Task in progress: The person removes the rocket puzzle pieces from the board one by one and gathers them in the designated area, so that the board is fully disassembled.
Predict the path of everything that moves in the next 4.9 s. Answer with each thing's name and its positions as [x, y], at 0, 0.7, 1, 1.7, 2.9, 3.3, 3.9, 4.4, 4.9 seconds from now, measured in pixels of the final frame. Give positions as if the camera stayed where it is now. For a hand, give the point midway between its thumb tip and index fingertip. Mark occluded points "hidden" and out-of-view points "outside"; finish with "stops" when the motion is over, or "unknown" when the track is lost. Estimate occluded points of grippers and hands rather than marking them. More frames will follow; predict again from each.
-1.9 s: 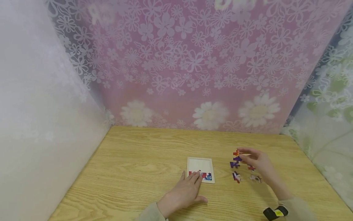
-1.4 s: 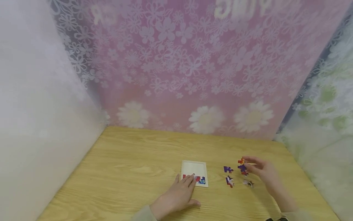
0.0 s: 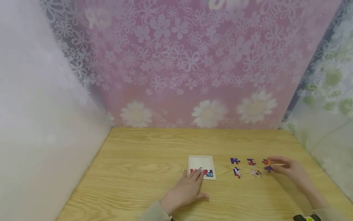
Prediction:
orange and purple puzzle piece: [269, 166] [272, 172] [274, 174] stops
right hand: [273, 161] [276, 170] [278, 171] [277, 169] [251, 149] [235, 149] [214, 152] [203, 159] [198, 164]

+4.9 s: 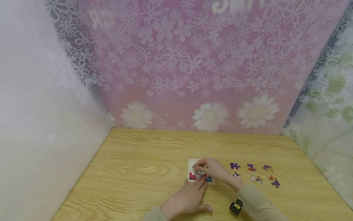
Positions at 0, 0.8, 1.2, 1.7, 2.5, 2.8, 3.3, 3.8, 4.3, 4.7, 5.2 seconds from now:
red corner puzzle piece: [192, 176] [193, 175] [194, 170] [204, 163] [225, 163] [234, 167] [240, 178] [241, 190] stops
right hand: [198, 167] [196, 171] [196, 166] [206, 159] [227, 160] [237, 164] [243, 175] [243, 187] [244, 189] [243, 182] [230, 168]

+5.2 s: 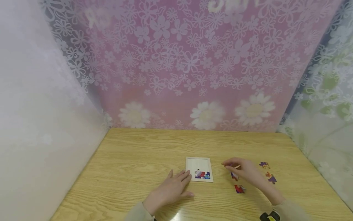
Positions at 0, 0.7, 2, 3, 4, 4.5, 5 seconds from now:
white and purple puzzle piece: [199, 174] [199, 174] [199, 173] [204, 165] [245, 162] [255, 166] [258, 178]
right hand: [227, 165] [205, 169] [203, 169] [207, 160] [247, 156] [257, 160] [260, 171]

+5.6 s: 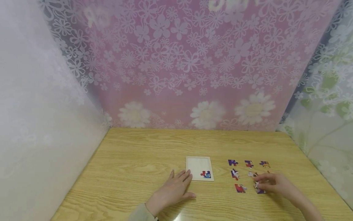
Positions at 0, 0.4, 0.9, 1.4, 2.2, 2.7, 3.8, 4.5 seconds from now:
right hand: [259, 181] [259, 182] [260, 176] [258, 161] [229, 158] [214, 165] [210, 171] [208, 171]

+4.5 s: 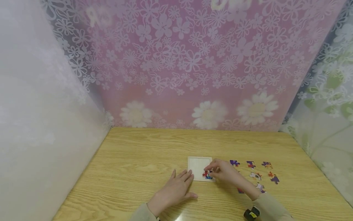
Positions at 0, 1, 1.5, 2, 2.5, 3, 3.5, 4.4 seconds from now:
blue and red puzzle piece: [208, 174] [208, 169] [212, 162] [226, 161] [246, 160] [264, 164] [274, 179] [279, 193]
right hand: [210, 172] [211, 167] [215, 161] [230, 158] [250, 157] [268, 160] [278, 175] [283, 188]

